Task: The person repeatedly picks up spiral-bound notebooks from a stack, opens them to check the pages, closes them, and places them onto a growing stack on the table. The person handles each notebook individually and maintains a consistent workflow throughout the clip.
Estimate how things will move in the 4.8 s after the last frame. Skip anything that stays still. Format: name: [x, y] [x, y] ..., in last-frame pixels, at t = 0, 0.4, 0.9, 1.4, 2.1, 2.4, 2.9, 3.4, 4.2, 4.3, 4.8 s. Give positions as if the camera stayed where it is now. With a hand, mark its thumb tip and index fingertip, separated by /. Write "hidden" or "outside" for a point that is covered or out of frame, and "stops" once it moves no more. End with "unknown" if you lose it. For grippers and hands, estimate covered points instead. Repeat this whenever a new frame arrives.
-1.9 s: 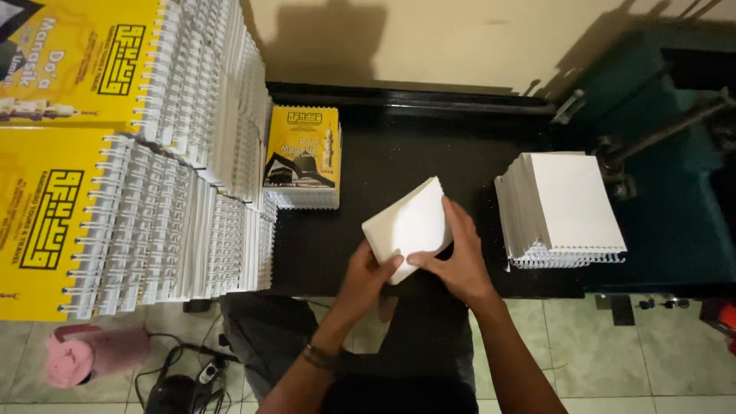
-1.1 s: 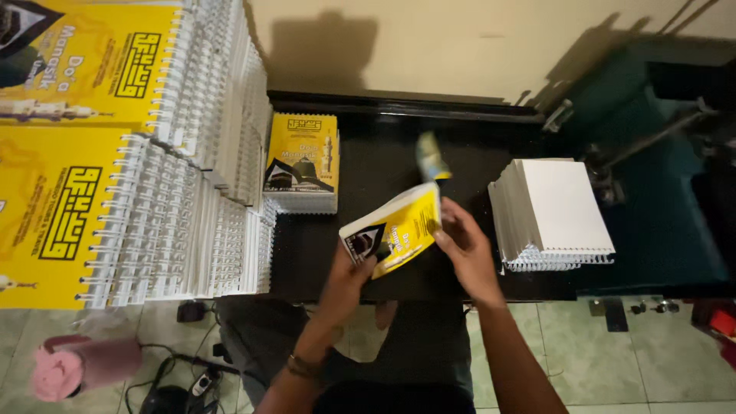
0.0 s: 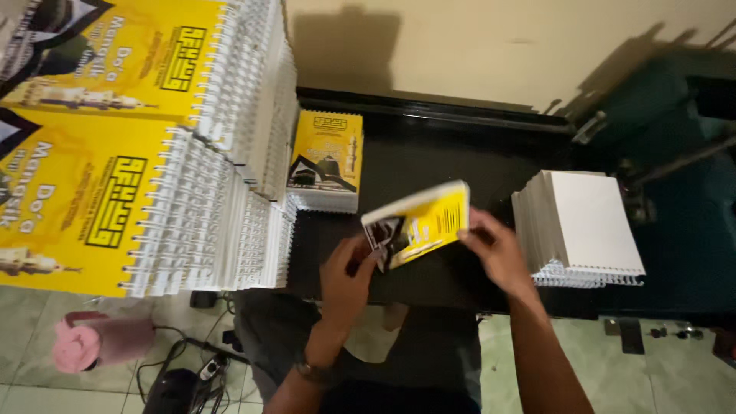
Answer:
small spiral notebook with yellow cover: [417, 225] [354, 156] [325, 148] stops
small spiral notebook with yellow cover: [596, 223] [596, 223] [596, 223] [596, 223] [596, 223] [596, 223] [599, 219] [613, 236] [442, 247] [447, 245] [448, 251]
left hand: [378, 249]/[372, 233] [332, 203]/[334, 202] [311, 191]/[317, 199] [328, 206]/[288, 190] [337, 223]/[313, 203] [376, 239]/[382, 224] [385, 244]/[393, 233] [392, 244]/[400, 234] [429, 253]/[420, 225] [428, 251]/[418, 221] [439, 251]/[429, 218]
right hand: [453, 232]/[456, 212] [396, 122]/[395, 111] [345, 108]/[345, 103] [349, 106]/[350, 105] [366, 105]/[365, 104] [455, 217]/[451, 215] [612, 291]/[618, 273] [666, 260]/[665, 255] [467, 249]/[460, 230] [475, 252]/[467, 233] [469, 255]/[468, 237]

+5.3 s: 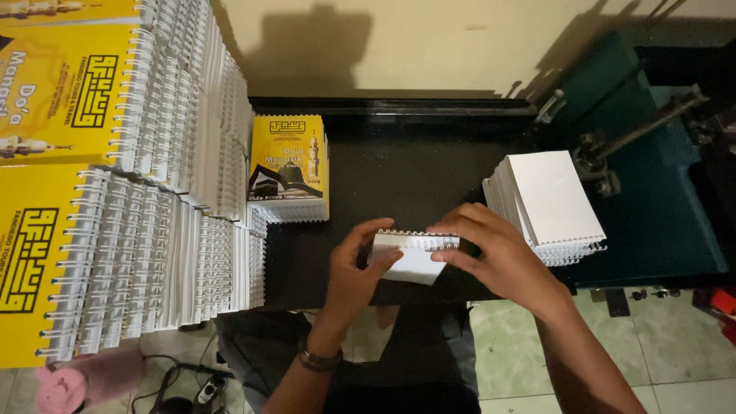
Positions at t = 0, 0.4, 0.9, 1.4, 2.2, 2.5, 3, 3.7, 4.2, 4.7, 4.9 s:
small spiral notebook with yellow cover: [414, 255] [413, 228] [400, 220] [400, 220] [398, 152] stops
left hand: [399, 251]/[390, 222] [389, 250]/[369, 228] [372, 251]/[356, 226] [385, 266]/[353, 222] [394, 186]/[367, 150] [395, 186]/[363, 146] [395, 186]/[365, 148] [395, 185]/[365, 149] [394, 185]/[366, 151] [394, 184]/[369, 153] [396, 185]/[371, 154]
right hand: [434, 258]/[431, 236] [431, 194]/[432, 179] [438, 209]/[445, 197] [417, 274]/[441, 229] [409, 191]/[427, 159] stops

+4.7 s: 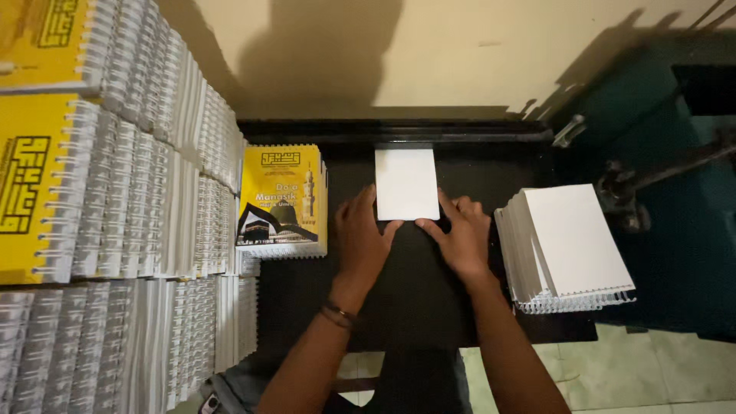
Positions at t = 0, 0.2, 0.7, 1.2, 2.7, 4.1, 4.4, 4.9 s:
small spiral notebook with yellow cover: [406, 184] [408, 184] [409, 183] [411, 186] [425, 319] [384, 292] [383, 294] [393, 299]
left hand: [399, 220]/[372, 185] [401, 220]/[374, 186] [398, 221]/[371, 186] [400, 223]/[371, 186] [404, 296]/[404, 282] [371, 317]/[354, 285] [361, 323]/[348, 283] [370, 317]/[352, 294]
right hand: [419, 221]/[437, 191] [419, 221]/[438, 190] [420, 219]/[439, 189] [421, 220]/[440, 191] [451, 309]/[458, 271] [502, 253]/[492, 243] [424, 287]/[443, 252] [431, 299]/[436, 262]

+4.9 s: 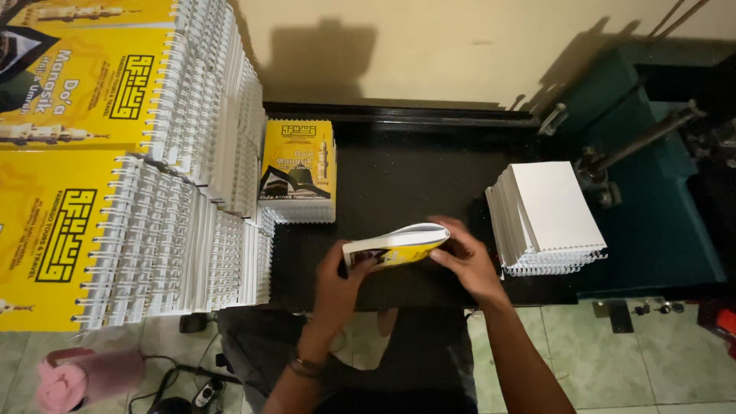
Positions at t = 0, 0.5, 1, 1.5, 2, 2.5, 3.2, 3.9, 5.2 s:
small spiral notebook with yellow cover: [396, 247] [393, 255] [394, 249] [384, 238] [302, 161] [291, 160] stops
left hand: [376, 262]/[359, 245] [368, 262]/[355, 236] [374, 258]/[363, 248] [346, 267]/[340, 249] [294, 213]/[298, 214] [283, 201]/[285, 208] [283, 202]/[284, 210] [285, 200]/[288, 209] [358, 250]/[365, 243]
right hand: [428, 256]/[433, 225] [426, 261]/[426, 245] [422, 253]/[423, 237] [423, 237]/[418, 226] [334, 117]/[329, 111] [309, 120]/[309, 115] [316, 115]/[318, 113] [321, 113]/[320, 115] [578, 270]/[578, 256]

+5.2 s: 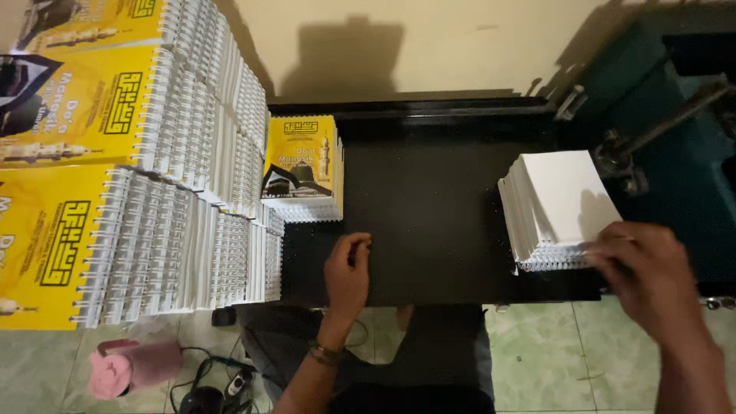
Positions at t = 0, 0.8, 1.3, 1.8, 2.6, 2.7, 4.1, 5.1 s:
small spiral notebook with yellow cover: [570, 198] [409, 241] [410, 238] [417, 243] [418, 224] [419, 225] [415, 153] [415, 155]
left hand: [363, 245]/[371, 238] [416, 253]/[406, 223] [402, 242]/[397, 218] [404, 244]/[400, 217] [391, 247]/[374, 225] [392, 250]/[369, 222] [407, 187]/[383, 150] [406, 186]/[383, 152]
right hand: [593, 261]/[592, 246] [428, 245]/[411, 232] [438, 237]/[424, 221] [434, 244]/[426, 222] [427, 181]/[434, 167] [439, 189]/[452, 174] [421, 190]/[443, 155] [419, 187]/[441, 155]

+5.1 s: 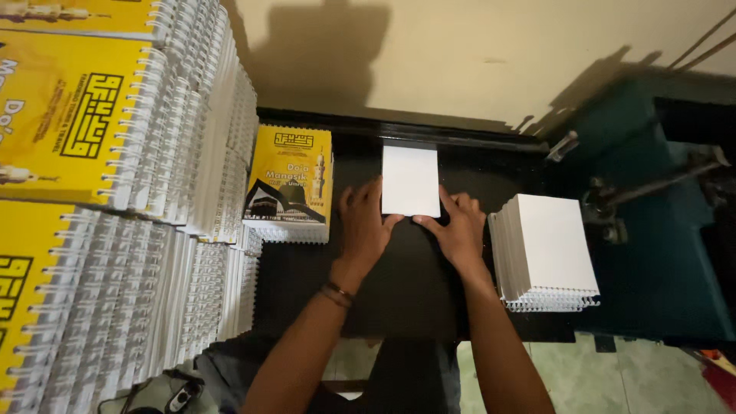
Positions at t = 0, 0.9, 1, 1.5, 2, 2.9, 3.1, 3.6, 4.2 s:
small spiral notebook with yellow cover: [411, 181] [413, 181] [413, 180] [413, 181] [414, 182] [414, 182] [414, 181] [398, 306] [408, 281]
left hand: [402, 215]/[381, 176] [403, 216]/[382, 179] [404, 215]/[383, 178] [404, 215]/[384, 179] [403, 216]/[383, 182] [404, 216]/[384, 180] [403, 218]/[378, 178] [418, 377]/[395, 315] [390, 312]/[386, 284]
right hand: [414, 217]/[439, 185] [417, 217]/[441, 186] [417, 217]/[441, 186] [418, 218]/[442, 187] [420, 217]/[442, 185] [419, 217]/[442, 186] [418, 220]/[441, 187] [436, 329]/[433, 307] [412, 315]/[453, 260]

